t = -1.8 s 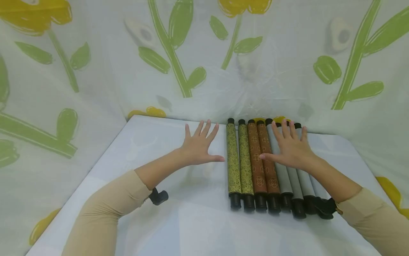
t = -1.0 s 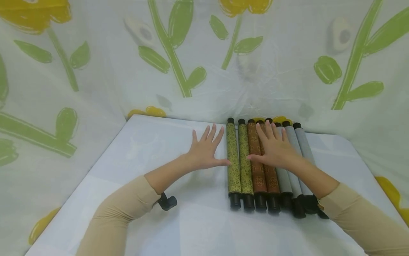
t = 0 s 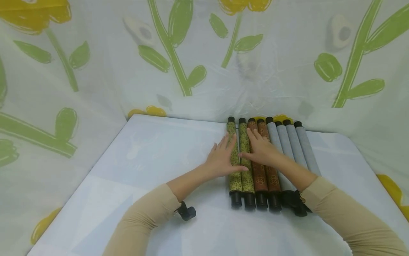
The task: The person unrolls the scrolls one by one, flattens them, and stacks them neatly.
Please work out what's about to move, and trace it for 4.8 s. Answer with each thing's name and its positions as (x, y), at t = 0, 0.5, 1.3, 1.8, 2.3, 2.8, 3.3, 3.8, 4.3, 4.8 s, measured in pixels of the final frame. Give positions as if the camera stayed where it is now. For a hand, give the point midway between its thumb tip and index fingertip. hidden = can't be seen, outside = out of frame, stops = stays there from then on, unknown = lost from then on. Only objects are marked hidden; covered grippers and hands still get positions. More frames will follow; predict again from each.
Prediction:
green patterned scroll: (240, 159) (240, 159) (240, 159) (238, 159) (233, 160) (228, 161) (223, 161) (214, 160) (207, 160) (197, 157)
left hand: (241, 151) (242, 152) (238, 156) (236, 155) (231, 156) (228, 158) (221, 158) (212, 157) (205, 157) (194, 154)
right hand: (243, 141) (243, 142) (238, 142) (236, 144) (231, 147) (227, 148) (222, 148) (213, 148) (206, 148) (196, 144)

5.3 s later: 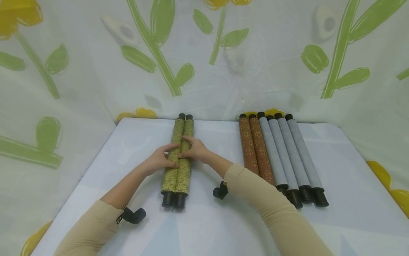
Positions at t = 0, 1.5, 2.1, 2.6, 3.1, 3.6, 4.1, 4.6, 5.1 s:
left hand: (177, 155) (168, 158) (170, 159) (168, 159) (168, 159) (164, 158) (162, 157) (163, 160) (157, 158)
right hand: (178, 145) (174, 149) (173, 151) (176, 152) (178, 151) (180, 152) (182, 151) (183, 150) (189, 151)

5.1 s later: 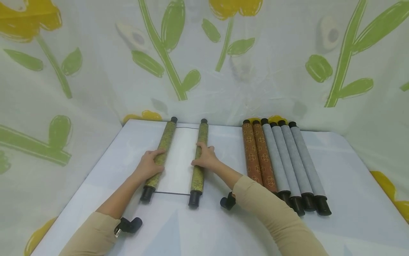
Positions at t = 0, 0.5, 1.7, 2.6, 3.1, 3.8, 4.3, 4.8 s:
left hand: (161, 159) (160, 159) (154, 157) (151, 158) (151, 157) (153, 158) (151, 157) (145, 157)
right hand: (193, 153) (194, 153) (199, 152) (204, 153) (206, 153) (206, 154) (210, 154) (214, 154)

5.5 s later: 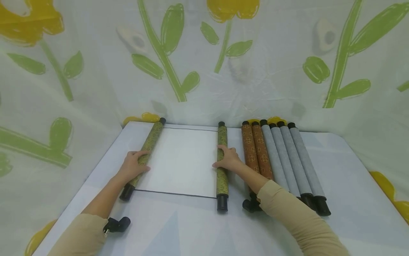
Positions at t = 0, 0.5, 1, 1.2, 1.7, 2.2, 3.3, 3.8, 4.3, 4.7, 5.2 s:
green patterned scroll: (183, 161) (185, 160) (186, 161) (185, 160) (180, 160) (175, 160) (178, 162) (178, 162) (177, 161) (173, 161) (173, 161)
left hand: (147, 160) (143, 159) (145, 159) (142, 160) (135, 159) (130, 159) (126, 161) (123, 161) (121, 160) (116, 160) (110, 159)
right hand: (214, 155) (220, 153) (221, 156) (222, 157) (217, 156) (214, 156) (223, 158) (226, 159) (224, 161) (221, 160) (225, 160)

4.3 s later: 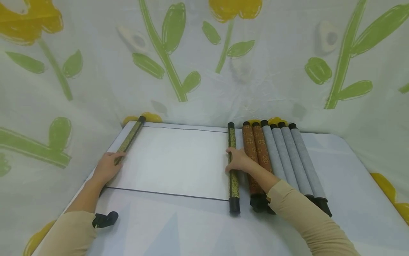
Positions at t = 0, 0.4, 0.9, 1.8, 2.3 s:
left hand: (121, 159) (116, 158) (110, 157) (107, 159) (106, 158)

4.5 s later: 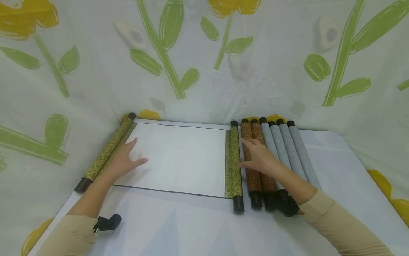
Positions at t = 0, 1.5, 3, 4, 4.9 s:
left hand: (140, 148) (177, 152) (231, 158) (253, 163) (257, 164)
right hand: (240, 152) (257, 154) unknown

